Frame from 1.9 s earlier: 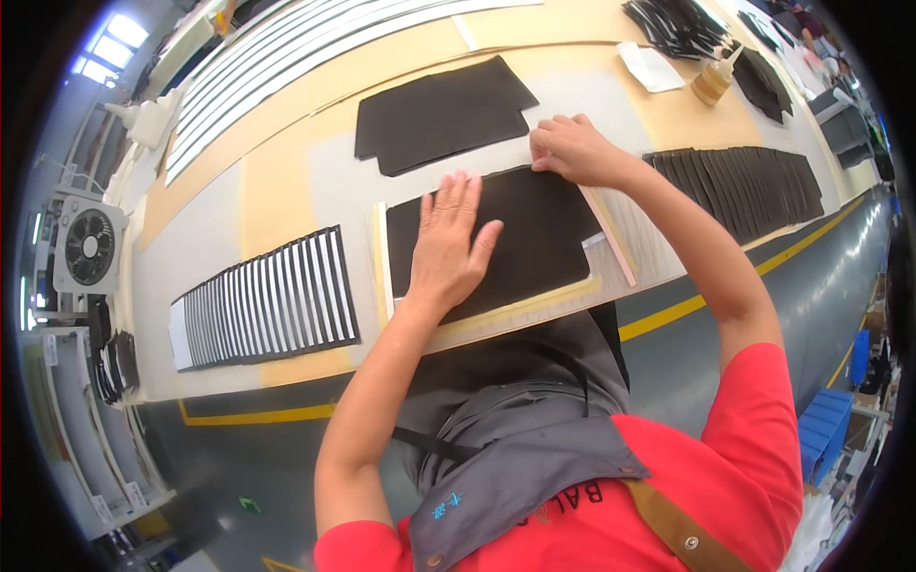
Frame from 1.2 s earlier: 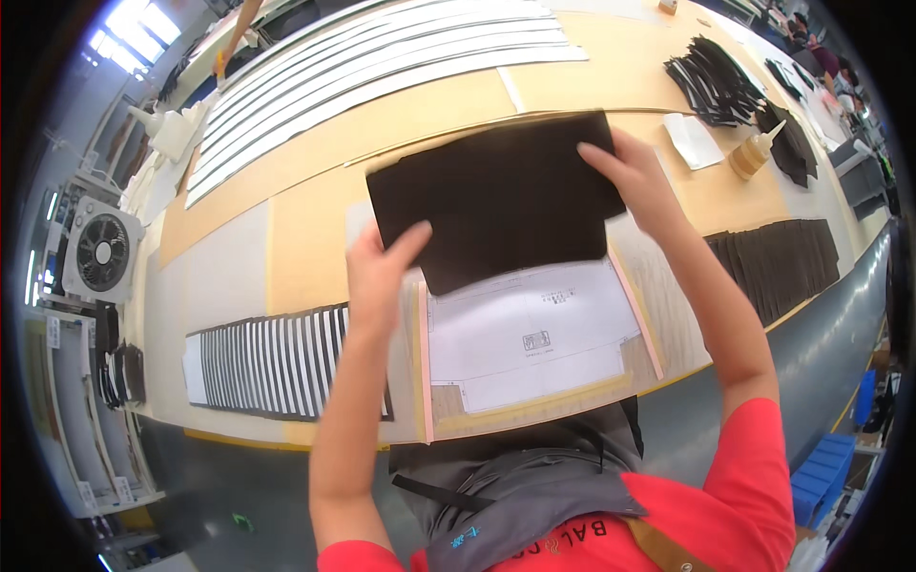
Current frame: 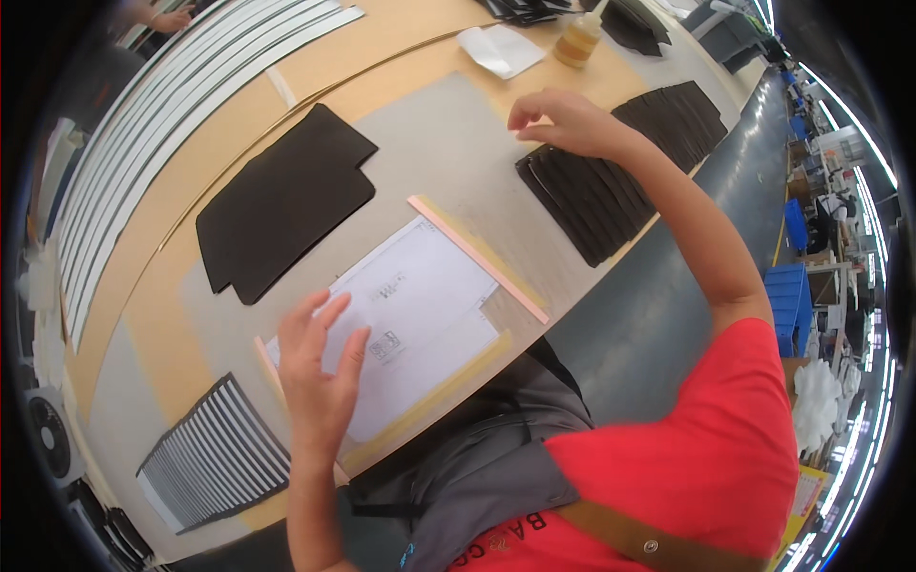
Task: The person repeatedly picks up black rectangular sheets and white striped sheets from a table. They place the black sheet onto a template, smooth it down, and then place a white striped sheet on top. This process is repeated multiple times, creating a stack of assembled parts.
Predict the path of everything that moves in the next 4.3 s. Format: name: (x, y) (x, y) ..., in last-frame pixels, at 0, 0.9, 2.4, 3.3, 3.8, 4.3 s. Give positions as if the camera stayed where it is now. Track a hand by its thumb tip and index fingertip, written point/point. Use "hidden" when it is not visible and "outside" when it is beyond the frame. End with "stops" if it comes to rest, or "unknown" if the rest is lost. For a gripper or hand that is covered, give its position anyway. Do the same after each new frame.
black notched half sheet: (555, 209) (553, 210) (407, 303) (411, 286) (407, 289) (418, 302)
left hand: (357, 337)/(343, 301) (396, 375)/(380, 343) (380, 314)/(326, 285) (433, 314)/(436, 287) (436, 316)/(436, 286) (448, 280)/(436, 243)
right hand: (521, 132)/(519, 126) (527, 160)/(519, 156) (482, 317)/(462, 287) (517, 263)/(499, 241) (489, 304)/(473, 282) (502, 295)/(477, 275)

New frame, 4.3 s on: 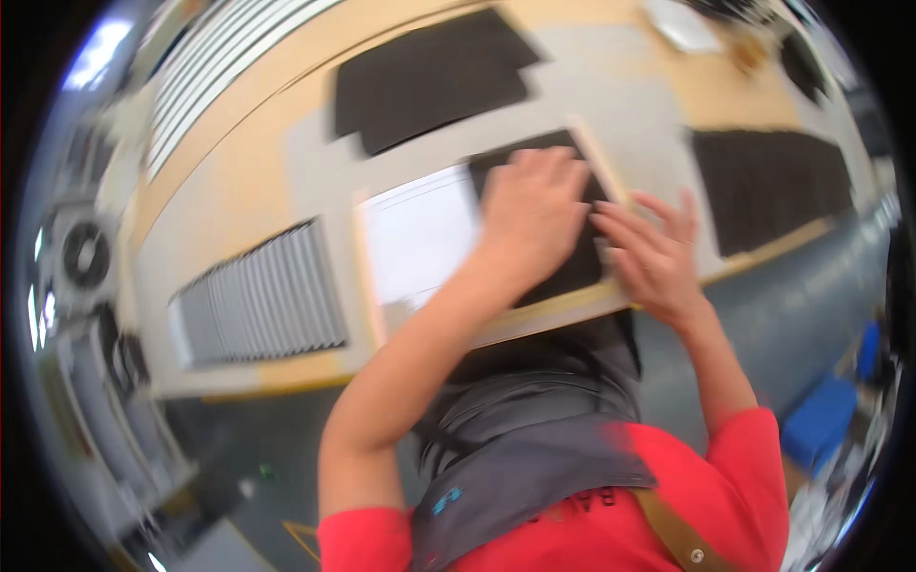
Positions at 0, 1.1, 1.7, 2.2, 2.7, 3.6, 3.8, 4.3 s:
black notched half sheet: (541, 217) (514, 247) (514, 247) (514, 247) (514, 247) (514, 247) (536, 217) (540, 220)
black half sheet with white backing: (180, 330) (174, 325) (150, 341) (100, 393) (185, 437) (333, 271) (366, 257) (428, 238)
left hand: (576, 210)/(579, 170) (194, 330)/(183, 321) (159, 348)/(141, 337) (136, 339)/(83, 306) (214, 571)/(93, 301) (327, 278)/(313, 251) (345, 279)/(336, 254) (401, 251)/(399, 235)
right hand: (620, 249)/(605, 218) (598, 206)/(572, 168) (591, 203)/(558, 166) (240, 289)/(146, 271) (303, 322)/(310, 294) (576, 268)/(577, 199) (566, 287)/(564, 222) (567, 287)/(567, 221)

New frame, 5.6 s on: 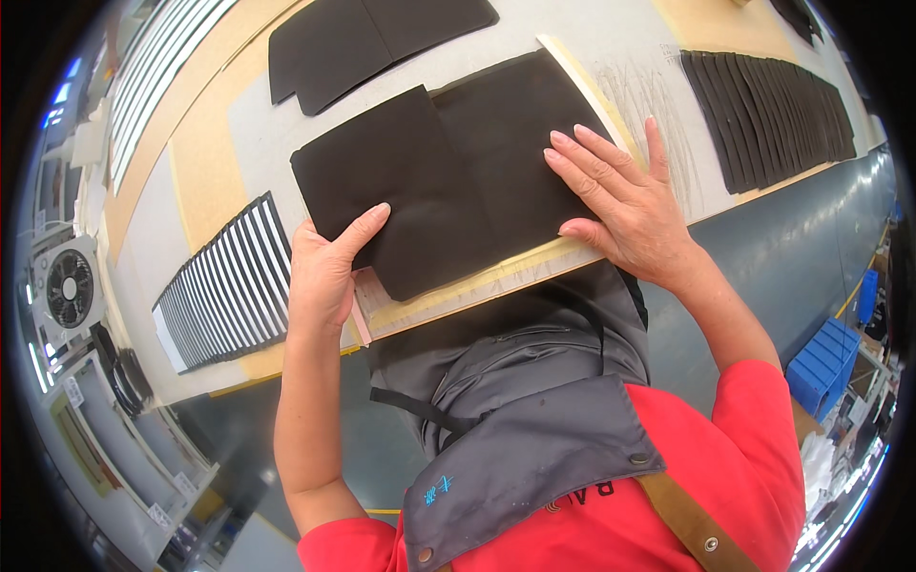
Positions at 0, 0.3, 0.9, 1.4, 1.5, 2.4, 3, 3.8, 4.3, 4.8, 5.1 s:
left hand: (383, 207)/(377, 195) (384, 208)/(380, 196) (384, 208)/(379, 195) (381, 210)/(377, 198) (380, 208)/(377, 196) (390, 210)/(387, 195) (392, 208)/(389, 196) (362, 220)/(350, 205) (366, 218)/(347, 203) stops

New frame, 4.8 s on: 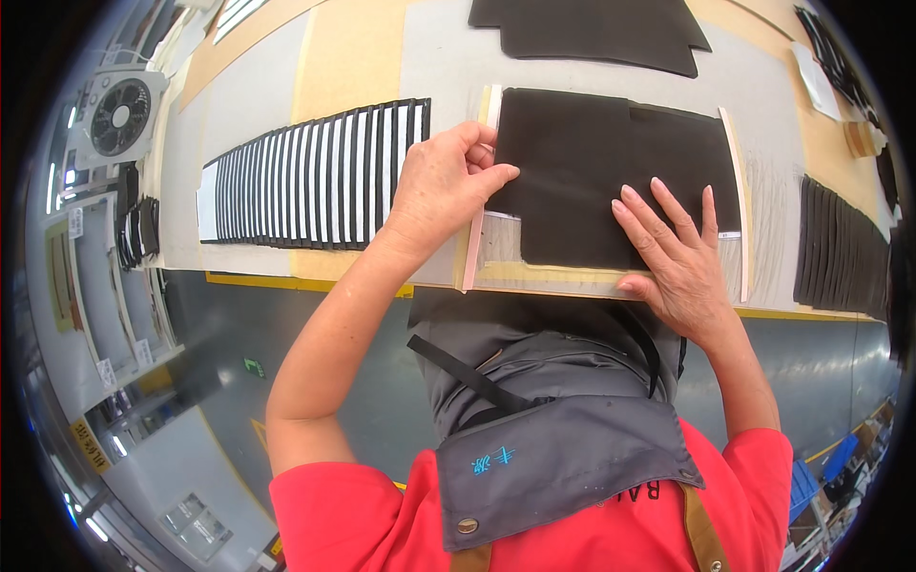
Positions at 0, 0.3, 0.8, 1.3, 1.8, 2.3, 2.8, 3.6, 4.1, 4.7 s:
left hand: (511, 172)/(494, 147) (514, 173)/(495, 143) (498, 175)/(486, 111) (607, 166)/(629, 142) (610, 158)/(631, 132) (615, 157)/(635, 131) (621, 186)/(637, 142) (609, 178)/(616, 133) (624, 180)/(616, 121) (613, 162)/(610, 105)

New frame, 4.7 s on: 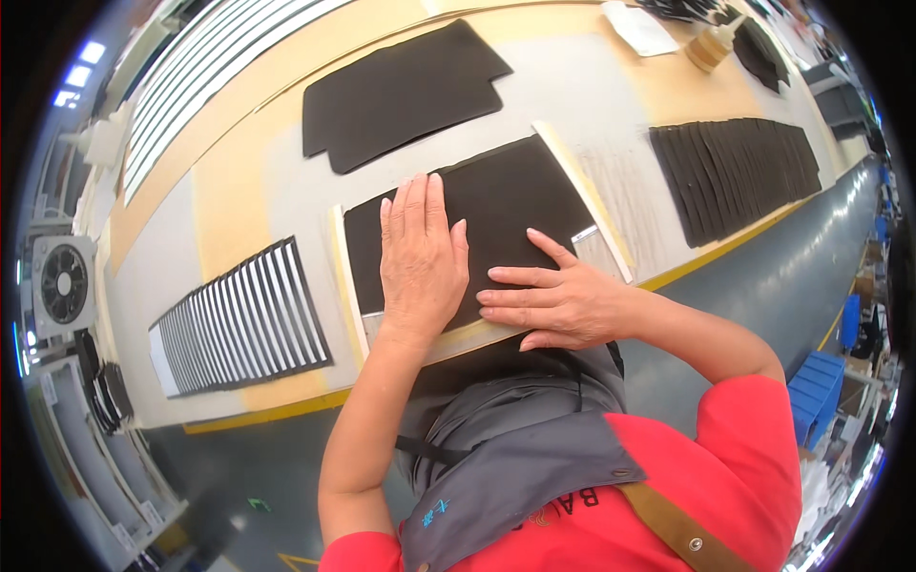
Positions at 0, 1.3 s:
left hand: (457, 223)/(433, 177) (472, 223)/(454, 178)
right hand: (523, 349)/(489, 316) (549, 235)/(543, 173)

